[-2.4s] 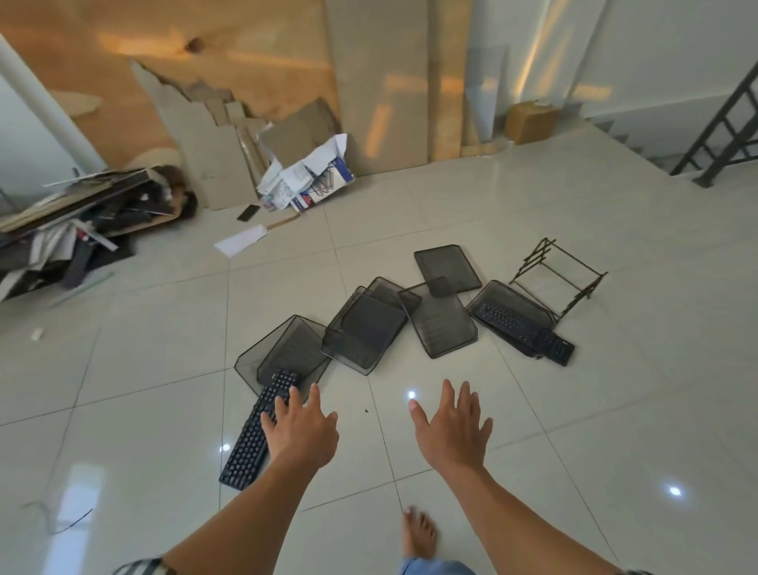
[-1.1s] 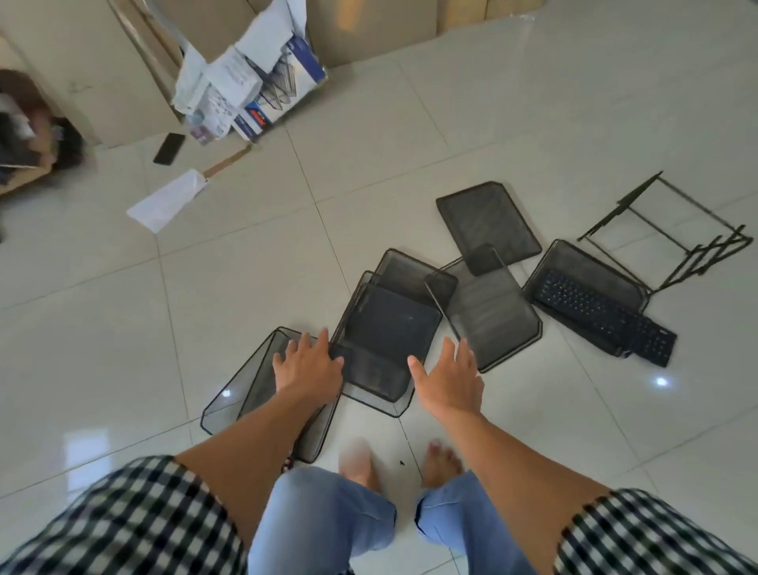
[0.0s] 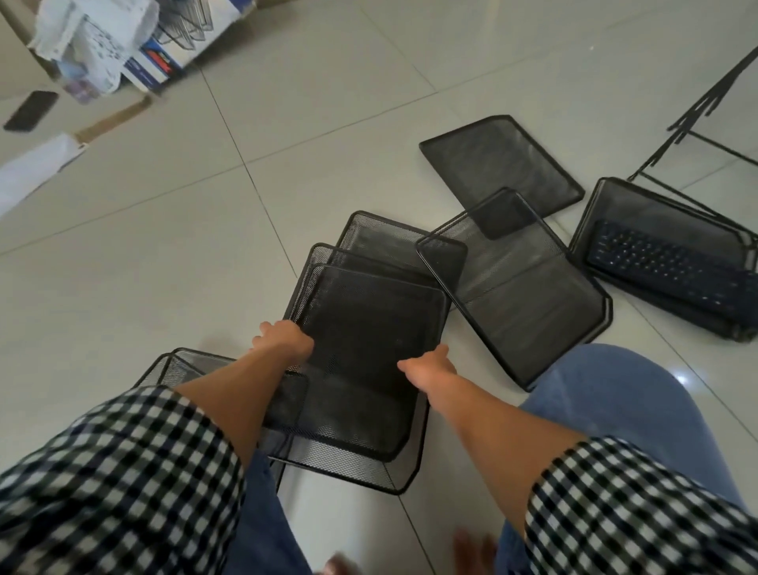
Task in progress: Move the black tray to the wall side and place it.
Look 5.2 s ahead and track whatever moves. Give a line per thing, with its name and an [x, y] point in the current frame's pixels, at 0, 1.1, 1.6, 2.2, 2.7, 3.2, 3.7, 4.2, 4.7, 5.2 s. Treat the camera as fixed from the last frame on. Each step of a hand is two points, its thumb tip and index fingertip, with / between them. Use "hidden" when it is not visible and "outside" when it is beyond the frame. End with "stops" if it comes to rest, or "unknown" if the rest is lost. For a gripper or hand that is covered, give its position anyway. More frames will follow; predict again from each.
stacked black mesh trays: [359, 365] [364, 364] [367, 356] [365, 356] [351, 353] [351, 348] [349, 324] [679, 1] hidden hidden
left hand: [301, 342]/[281, 332] [287, 357]/[286, 354] [290, 357]/[291, 354] [296, 356]/[288, 354] [277, 335]/[264, 340] [276, 335]/[261, 339] [267, 308]/[254, 315] outside/[127, 5] unknown
right hand: [405, 363]/[436, 351] [422, 367]/[443, 346] [439, 343]/[441, 338] [416, 356]/[447, 321] [412, 351]/[435, 344] [424, 322]/[431, 335] [430, 314]/[438, 324] outside unknown

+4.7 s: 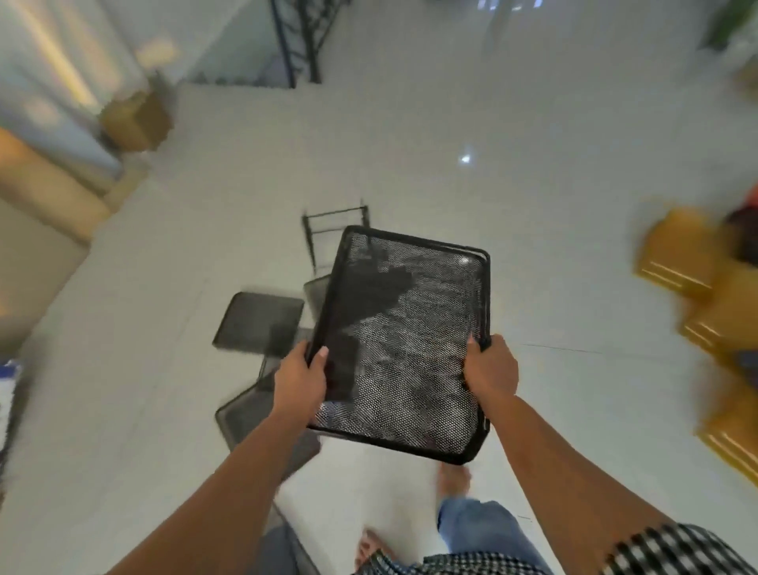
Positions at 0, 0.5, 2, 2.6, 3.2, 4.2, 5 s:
stacked black mesh trays: [403, 343] [621, 264] outside outside outside outside [745, 251]
left hand: [322, 349]/[321, 351] [553, 247]/[545, 256] outside outside outside outside [733, 213]/[733, 218]
right hand: [474, 336]/[479, 348] [695, 308]/[678, 323] outside outside outside [754, 232]/[737, 231] [712, 243]/[700, 255]

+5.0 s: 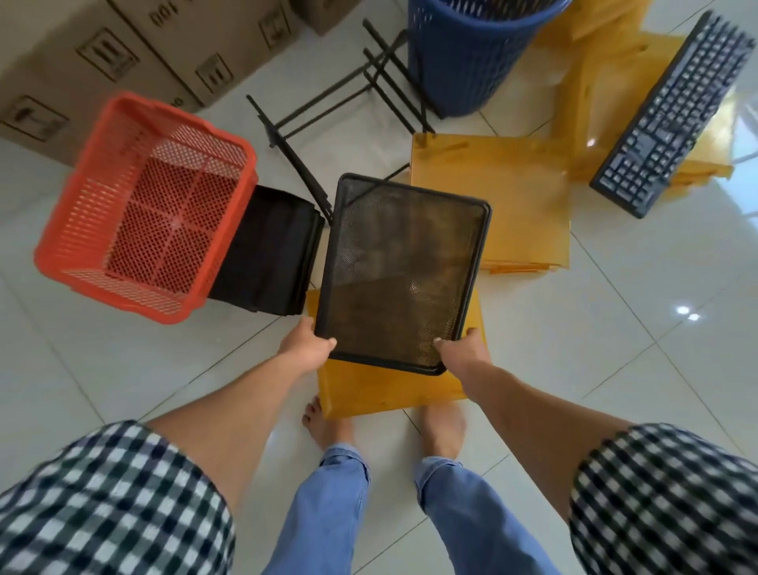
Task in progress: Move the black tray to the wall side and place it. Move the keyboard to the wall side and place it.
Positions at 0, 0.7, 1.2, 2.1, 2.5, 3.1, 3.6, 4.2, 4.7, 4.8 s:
stacked black mesh trays: [400, 273] [414, 328] [414, 328] hidden hidden hidden hidden hidden hidden hidden
left hand: [334, 337]/[320, 322] [410, 406]/[333, 255] unknown
right hand: [438, 336]/[461, 334] [670, 427]/outside unknown

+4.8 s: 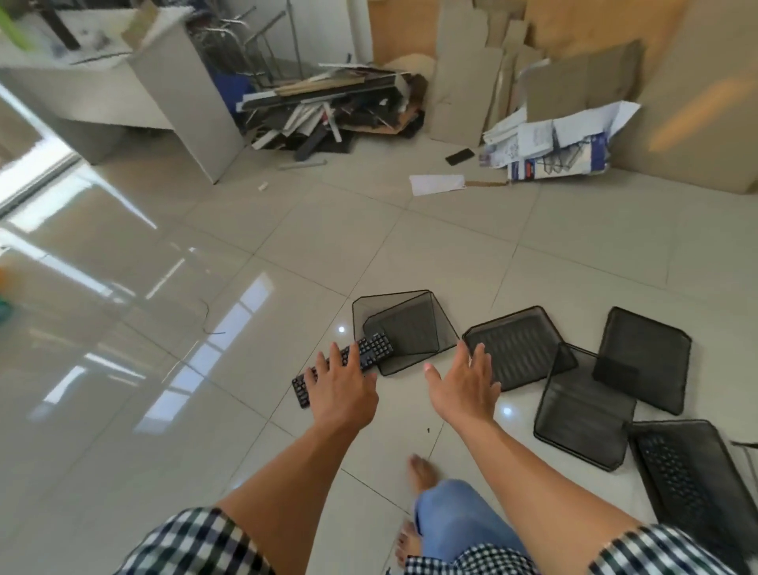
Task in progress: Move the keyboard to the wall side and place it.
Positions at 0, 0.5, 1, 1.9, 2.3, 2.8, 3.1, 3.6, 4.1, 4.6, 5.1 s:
black keyboard with wrapped cable: [343, 363] [343, 363] [343, 363] [345, 369] [347, 368] [327, 352] [287, 356] [214, 398] outside outside outside
left hand: [371, 366]/[351, 336] [342, 328]/[332, 309] [315, 358]/[304, 352] [312, 374]/[295, 386] [303, 368]/[297, 386] [273, 362]/[273, 371] [209, 382]/[214, 387] [181, 508]/[184, 494] outside outside unknown
right hand: [429, 361]/[464, 340] [382, 327]/[412, 317] [364, 338]/[381, 327] [376, 350]/[398, 343] [382, 345]/[403, 348] [368, 318]/[388, 325] [336, 309]/[356, 325] [252, 300]/[281, 315] [129, 433]/[164, 415] outside outside

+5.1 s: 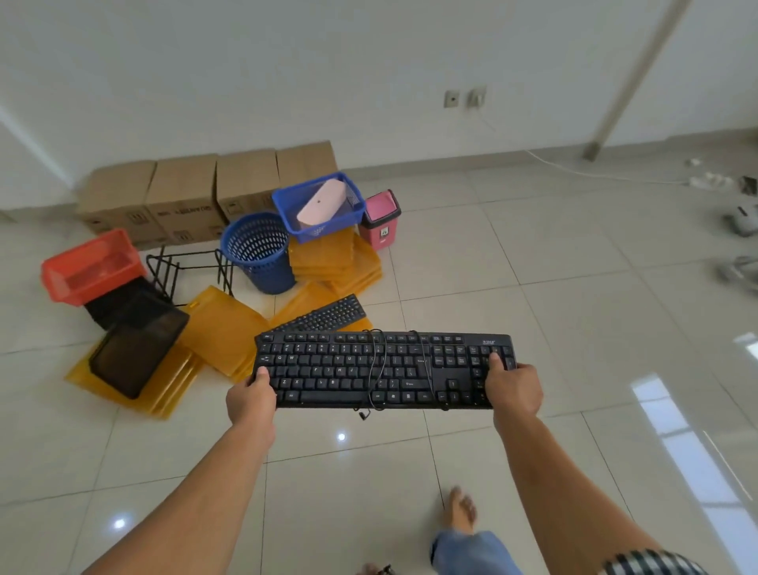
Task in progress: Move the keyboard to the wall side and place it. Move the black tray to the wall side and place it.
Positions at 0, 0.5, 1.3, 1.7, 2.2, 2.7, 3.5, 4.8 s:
black keyboard with wrapped cable: [385, 370] [404, 276] [255, 261] [189, 264] [202, 243] [215, 254] [243, 299] [177, 228]
left hand: [262, 370]/[270, 376] [297, 300]/[304, 303] [162, 303]/[172, 304] [93, 291]/[106, 298] [139, 251]/[133, 267] [166, 255]/[158, 265] [211, 303]/[209, 303] [194, 198]/[198, 179]
right hand: [495, 355]/[505, 373] [485, 265]/[492, 279] [346, 235]/[355, 250] [286, 249]/[297, 263] [274, 243]/[288, 257] [271, 260]/[294, 273] [283, 312]/[302, 314] [223, 195]/[262, 194]

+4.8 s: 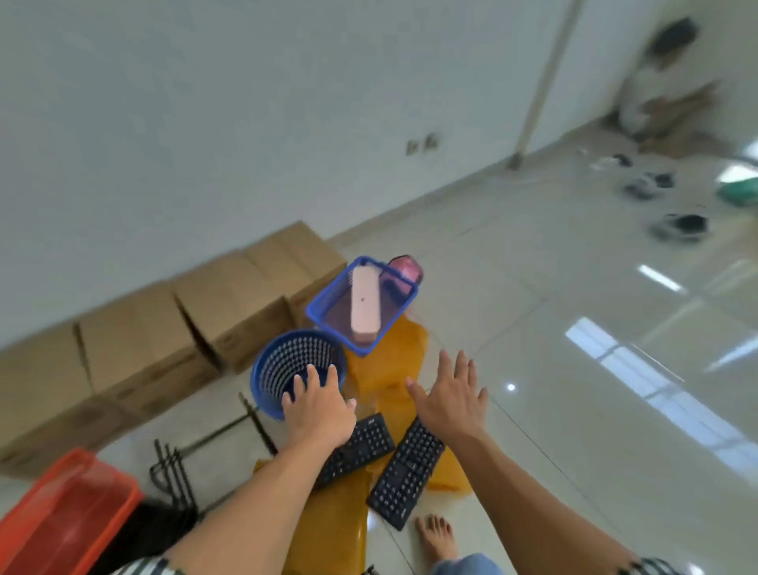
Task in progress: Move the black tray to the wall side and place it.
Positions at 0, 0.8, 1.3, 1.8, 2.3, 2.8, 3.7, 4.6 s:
left hand: [352, 392]/[328, 359] outside outside outside outside outside outside outside
right hand: [409, 374]/[448, 348] outside outside unknown

